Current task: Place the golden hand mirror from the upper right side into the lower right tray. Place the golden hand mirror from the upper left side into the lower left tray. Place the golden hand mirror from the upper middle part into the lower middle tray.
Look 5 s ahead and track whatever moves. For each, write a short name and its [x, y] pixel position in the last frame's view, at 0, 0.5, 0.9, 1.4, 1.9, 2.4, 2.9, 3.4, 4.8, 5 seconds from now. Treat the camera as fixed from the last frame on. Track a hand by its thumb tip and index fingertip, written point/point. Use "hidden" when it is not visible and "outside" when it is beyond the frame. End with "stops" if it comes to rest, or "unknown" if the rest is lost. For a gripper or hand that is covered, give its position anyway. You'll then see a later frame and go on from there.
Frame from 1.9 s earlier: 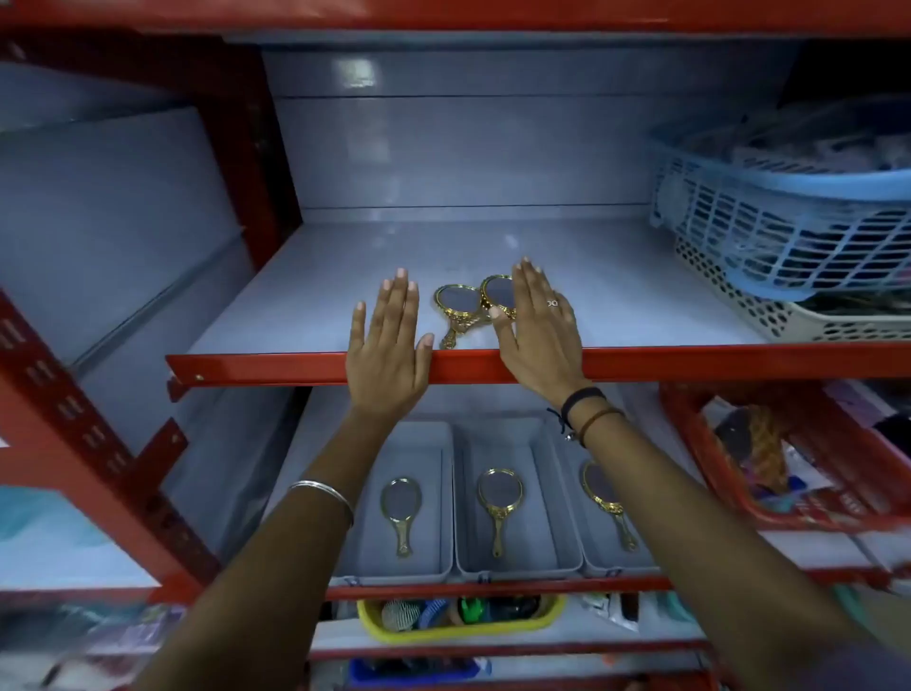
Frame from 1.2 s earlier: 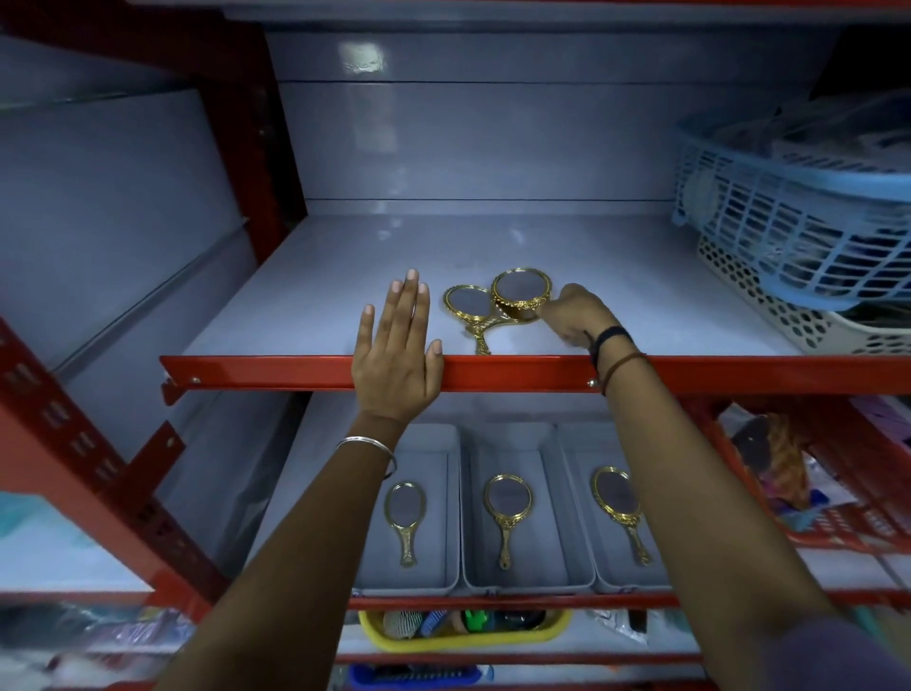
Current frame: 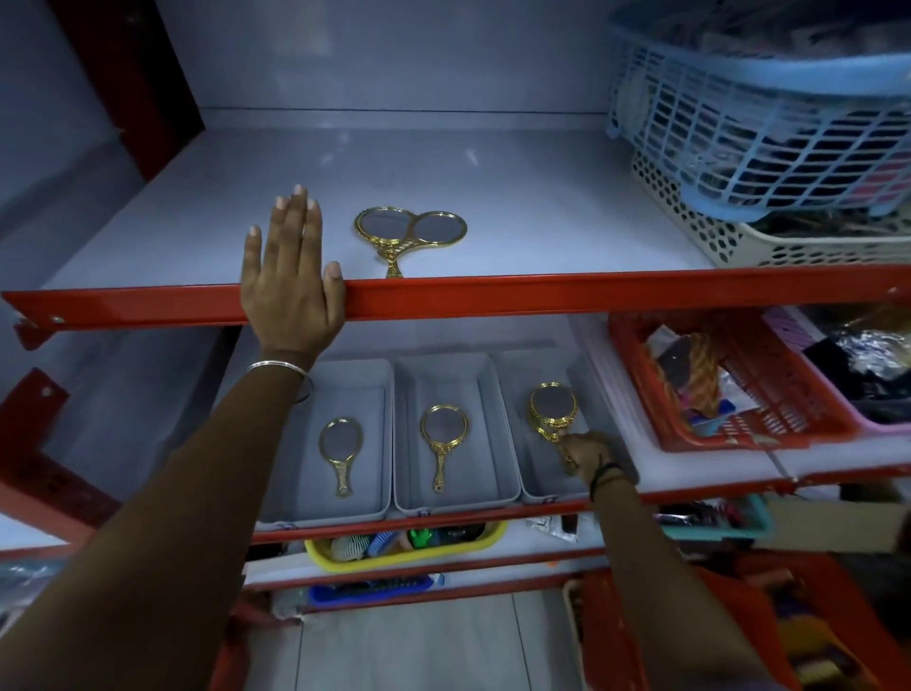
small oval golden hand mirror: [431, 232] [431, 232] [431, 232] [418, 218] [401, 199] [332, 415] [333, 445] [322, 458] stops
round golden hand mirror: [386, 232] [386, 232] [386, 232] [386, 232] [386, 232] [386, 232] [386, 232] [386, 232] [384, 194] [401, 317]
left hand: [328, 253]/[302, 197] [330, 253]/[303, 196] [327, 259]/[305, 201] [330, 262]/[310, 206] [328, 263]/[309, 206] [279, 252]/[265, 208] [281, 255]/[263, 204] [277, 254]/[262, 205] [274, 268]/[255, 212] [274, 267]/[254, 212]
right hand: [559, 436]/[567, 449] [563, 443]/[569, 455] [489, 277]/[502, 323] [402, 238]/[414, 238] [399, 214]/[403, 223] [350, 450]/[356, 445] [349, 470]/[347, 464] [334, 399]/[352, 403] [388, 248]/[386, 263] [412, 374]/[414, 376]

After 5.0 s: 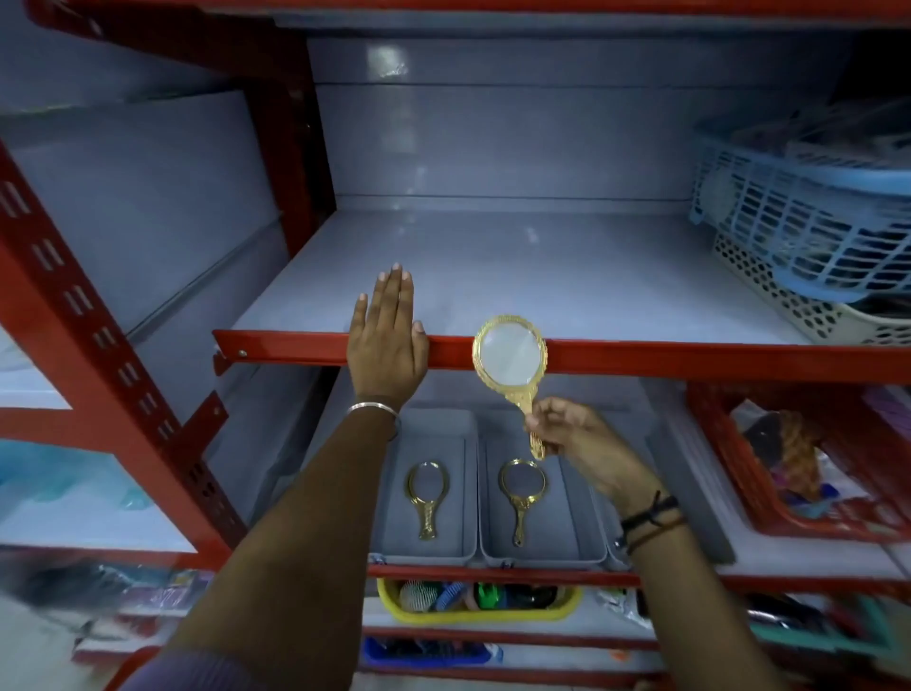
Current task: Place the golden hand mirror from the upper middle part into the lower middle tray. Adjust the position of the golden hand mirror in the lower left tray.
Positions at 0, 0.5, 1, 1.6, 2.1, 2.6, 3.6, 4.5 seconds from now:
round golden hand mirror: [514, 370] [524, 479] stops
left hand: [413, 322]/[401, 278] [413, 319]/[399, 275] [414, 318]/[399, 273] [433, 451]/[436, 424] [400, 510]/[407, 512] [405, 508]/[409, 506] [394, 492]/[402, 499] [518, 518]/[514, 520]
right hand: [523, 422]/[528, 423] [526, 507]/[531, 505] [526, 505]/[538, 513] [450, 478]/[439, 478] [439, 507]/[439, 509] [431, 505]/[436, 505] [433, 503]/[426, 510] [537, 515]/[528, 520]

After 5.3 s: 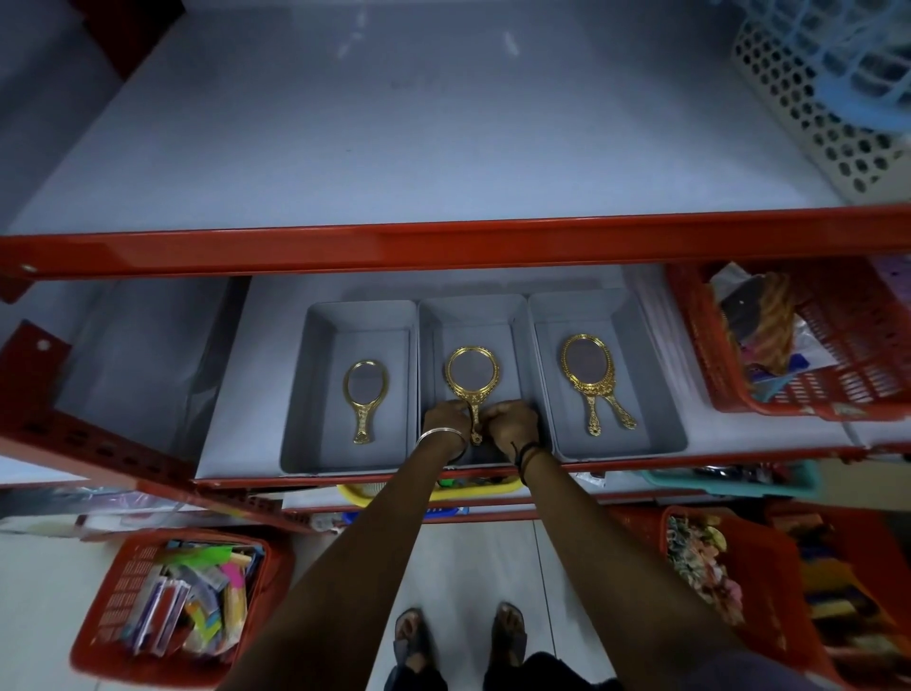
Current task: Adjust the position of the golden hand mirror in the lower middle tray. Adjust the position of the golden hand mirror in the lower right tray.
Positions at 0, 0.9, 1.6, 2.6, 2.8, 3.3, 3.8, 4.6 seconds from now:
left hand: [464, 418]/[470, 412] [464, 412]/[463, 411] [462, 414]/[466, 421] [589, 406]/[584, 403] [588, 398]/[583, 401] [594, 404]/[585, 405] [593, 402]/[584, 403] [592, 406]/[593, 403]
right hand: [491, 422]/[480, 420] [487, 421]/[480, 417] [492, 413]/[480, 420] [619, 398]/[610, 404] [613, 399]/[604, 399] [610, 400]/[604, 401] [614, 407]/[607, 399] [612, 410]/[600, 403]

